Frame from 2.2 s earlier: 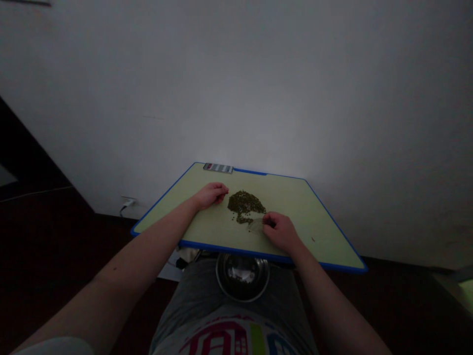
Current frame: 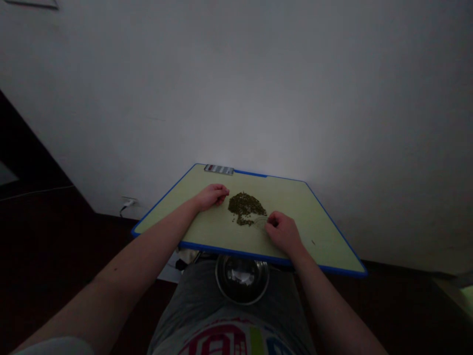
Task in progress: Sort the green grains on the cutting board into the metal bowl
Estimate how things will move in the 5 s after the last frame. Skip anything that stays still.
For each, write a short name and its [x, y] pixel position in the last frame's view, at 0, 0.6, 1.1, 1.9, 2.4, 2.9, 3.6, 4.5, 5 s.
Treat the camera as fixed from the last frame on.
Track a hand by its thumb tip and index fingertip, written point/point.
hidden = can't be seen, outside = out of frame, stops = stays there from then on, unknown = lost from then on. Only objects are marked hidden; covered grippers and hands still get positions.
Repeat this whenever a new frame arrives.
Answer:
clear plastic protractor: [261, 222] [256, 224] [252, 234] [254, 243] [254, 243] [261, 223] [263, 220] [261, 223] [260, 226]
right hand: [270, 225]/[269, 226] [266, 227]/[263, 225] [262, 233]/[257, 230] [265, 243]/[260, 241] [266, 242]/[261, 241] [269, 225]/[268, 225] [272, 222]/[271, 222] [270, 224]/[268, 225] [269, 227]/[268, 227]

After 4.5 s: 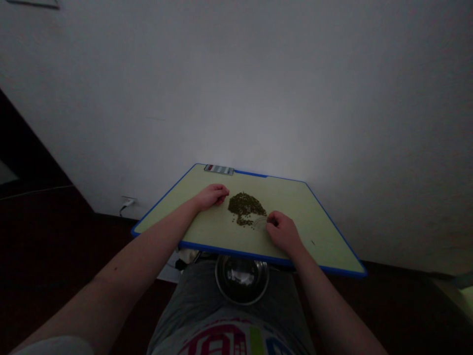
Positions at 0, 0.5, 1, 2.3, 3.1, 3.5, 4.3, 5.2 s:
clear plastic protractor: [261, 223] [260, 226] [259, 228] [255, 244] [256, 224] [252, 235] [251, 243] [253, 238]
right hand: [270, 224]/[268, 225] [269, 227]/[268, 227] [269, 229]/[268, 229] [266, 244]/[263, 242] [267, 227]/[262, 224] [263, 237]/[257, 234] [262, 242]/[257, 240] [264, 238]/[260, 237]

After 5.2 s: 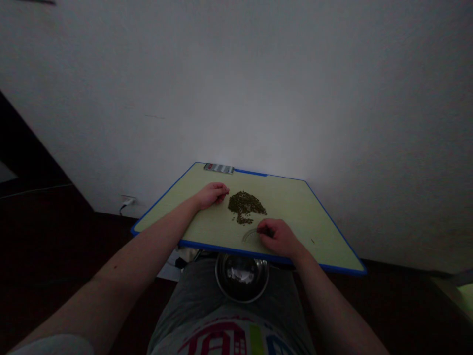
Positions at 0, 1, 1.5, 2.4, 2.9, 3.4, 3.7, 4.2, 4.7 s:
clear plastic protractor: [253, 237] [261, 220] [260, 222] [255, 237] [253, 241] [253, 241] [254, 243] [254, 241] [258, 219]
right hand: [264, 237]/[260, 236] [269, 223]/[267, 222] [269, 225]/[267, 225] [266, 237]/[262, 236] [262, 240]/[259, 239] [264, 242]/[260, 240] [264, 243]/[260, 241] [264, 241]/[260, 240] [269, 223]/[265, 221]

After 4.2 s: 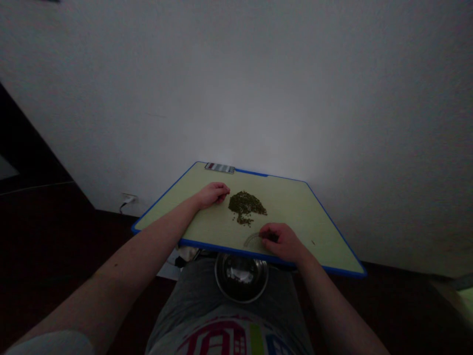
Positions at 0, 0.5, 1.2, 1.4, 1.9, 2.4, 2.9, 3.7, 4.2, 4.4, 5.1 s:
clear plastic protractor: [254, 242] [259, 220] [252, 234] [252, 238] [253, 242] [254, 243] [258, 224] [254, 227] [250, 238] [250, 240] [251, 243]
right hand: [264, 242]/[261, 240] [269, 224]/[265, 222] [262, 235]/[257, 231] [263, 240]/[259, 236] [263, 242]/[260, 241] [264, 243]/[260, 240] [269, 227]/[265, 223] [263, 229]/[259, 225] [262, 239]/[257, 234] stops

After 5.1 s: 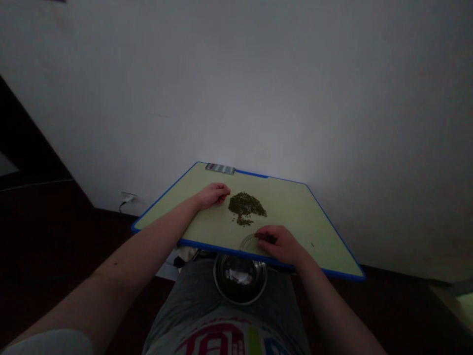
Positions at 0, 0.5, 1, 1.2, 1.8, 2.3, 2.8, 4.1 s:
clear plastic protractor: [251, 244] [251, 244] [261, 221] [261, 219] [260, 223] [261, 225] [257, 229] [260, 224]
right hand: [261, 243]/[255, 238] [261, 244]/[256, 238] [270, 223]/[266, 219] [270, 221]/[266, 217] [270, 225]/[266, 221] [271, 227]/[267, 224] [267, 231]/[263, 228] [270, 227]/[267, 225]

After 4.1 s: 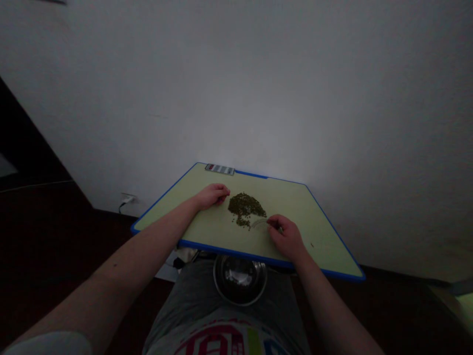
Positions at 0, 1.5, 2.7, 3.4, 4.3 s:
clear plastic protractor: [260, 225] [251, 245] [257, 226] [254, 238] [253, 245]
right hand: [270, 227]/[267, 225] [262, 244]/[257, 241] [266, 229]/[263, 226] [263, 239]/[260, 236] [262, 245]/[260, 243]

